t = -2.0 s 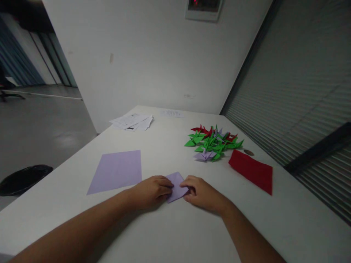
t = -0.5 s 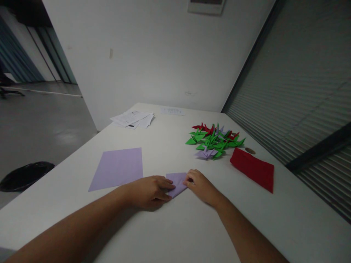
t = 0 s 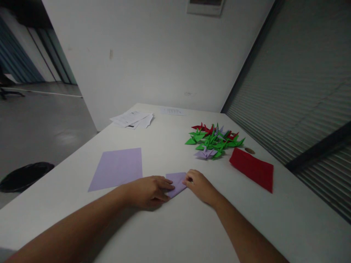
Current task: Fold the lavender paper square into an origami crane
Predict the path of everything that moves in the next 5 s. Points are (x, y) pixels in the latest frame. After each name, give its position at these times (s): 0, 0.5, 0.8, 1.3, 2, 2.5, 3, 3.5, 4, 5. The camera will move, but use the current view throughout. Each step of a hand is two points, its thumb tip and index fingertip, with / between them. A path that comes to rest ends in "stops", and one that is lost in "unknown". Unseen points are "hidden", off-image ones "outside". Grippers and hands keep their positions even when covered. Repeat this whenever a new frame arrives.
folded lavender origami paper: (176, 183) (176, 183) (176, 182) (176, 183) (176, 182) (177, 182) (176, 182) (176, 182) (176, 180) (173, 173)
right hand: (183, 181)/(186, 184) (183, 181)/(186, 184) (183, 181)/(186, 184) (183, 181)/(186, 184) (183, 181)/(186, 184) (184, 182)/(187, 183) (184, 182)/(189, 183) (185, 180)/(191, 182) (186, 177)/(193, 180) (181, 197)/(171, 185)

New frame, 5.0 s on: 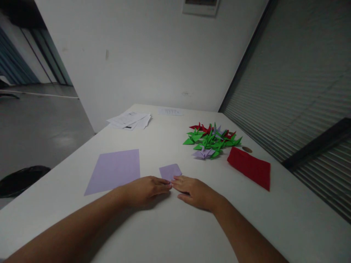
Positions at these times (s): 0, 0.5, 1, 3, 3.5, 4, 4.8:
right hand: (179, 197)/(169, 186) (178, 198)/(168, 186) (177, 191)/(171, 180) (180, 187)/(176, 180) (180, 187)/(176, 181) (178, 189)/(173, 177) (179, 186)/(174, 175)

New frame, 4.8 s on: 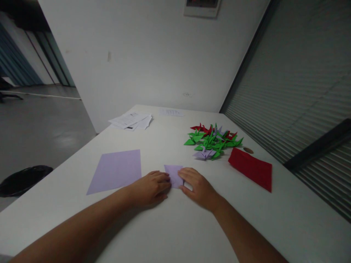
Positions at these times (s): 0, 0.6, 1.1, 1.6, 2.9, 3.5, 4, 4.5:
folded lavender origami paper: (174, 176) (175, 177) (175, 177) (176, 177) (177, 182) (177, 185) (176, 187) (176, 188)
left hand: (166, 197)/(173, 187) (165, 192)/(171, 180) (164, 200)/(171, 184) (161, 206)/(171, 189) (162, 208)/(171, 193) (164, 205)/(172, 193) (162, 210)/(172, 194) (163, 209)/(172, 191)
right hand: (180, 186)/(175, 175) (176, 198)/(171, 189) (176, 197)/(171, 188) (177, 198)/(170, 189) (184, 179)/(183, 173) (184, 183)/(179, 174) (182, 184)/(178, 178) (182, 187)/(173, 181)

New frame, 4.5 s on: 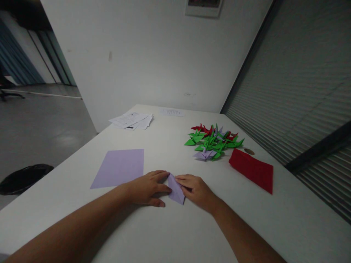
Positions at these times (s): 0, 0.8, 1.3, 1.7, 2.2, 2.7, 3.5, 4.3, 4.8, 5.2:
left hand: (162, 209)/(172, 192) (163, 207)/(172, 191) (163, 206)/(172, 191) (164, 206)/(172, 191) (164, 208)/(172, 192) (165, 210)/(172, 192) (169, 205)/(172, 191) (168, 197)/(174, 185) (170, 200)/(176, 186) (169, 207)/(177, 193)
right hand: (182, 187)/(172, 181) (184, 193)/(174, 188) stops

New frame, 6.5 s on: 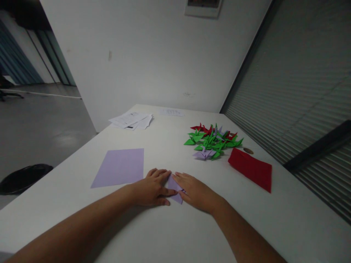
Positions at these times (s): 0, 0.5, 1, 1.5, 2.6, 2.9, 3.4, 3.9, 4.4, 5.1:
right hand: (180, 192)/(171, 177) (184, 188)/(175, 183) (189, 187)/(180, 189) (190, 189)/(182, 192) (180, 188)/(171, 175) (184, 186)/(172, 178) (188, 188)/(180, 189) unknown

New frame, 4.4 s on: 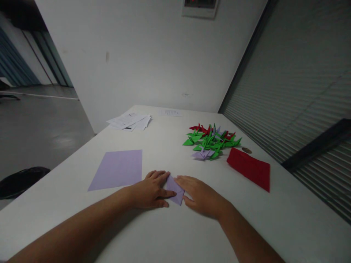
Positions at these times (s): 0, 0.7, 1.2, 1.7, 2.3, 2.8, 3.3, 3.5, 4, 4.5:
folded lavender origami paper: (175, 190) (175, 189) (175, 189) (174, 190) (174, 188) (179, 188) (177, 183) stops
left hand: (168, 208)/(177, 195) (167, 208)/(176, 194) (168, 207)/(177, 195) (167, 207)/(176, 195) (167, 206)/(175, 189) (162, 197)/(165, 192) (165, 209)/(167, 206) (164, 211)/(169, 211) (164, 206)/(174, 198) (164, 206)/(176, 197)
right hand: (186, 197)/(174, 180) (184, 196)/(174, 181) (185, 192)/(178, 191) (185, 191)/(181, 193) (186, 191)/(177, 186) (185, 188)/(180, 180) (182, 189)/(175, 173) (183, 186)/(174, 176) (183, 184)/(175, 176) (185, 180)/(181, 173)

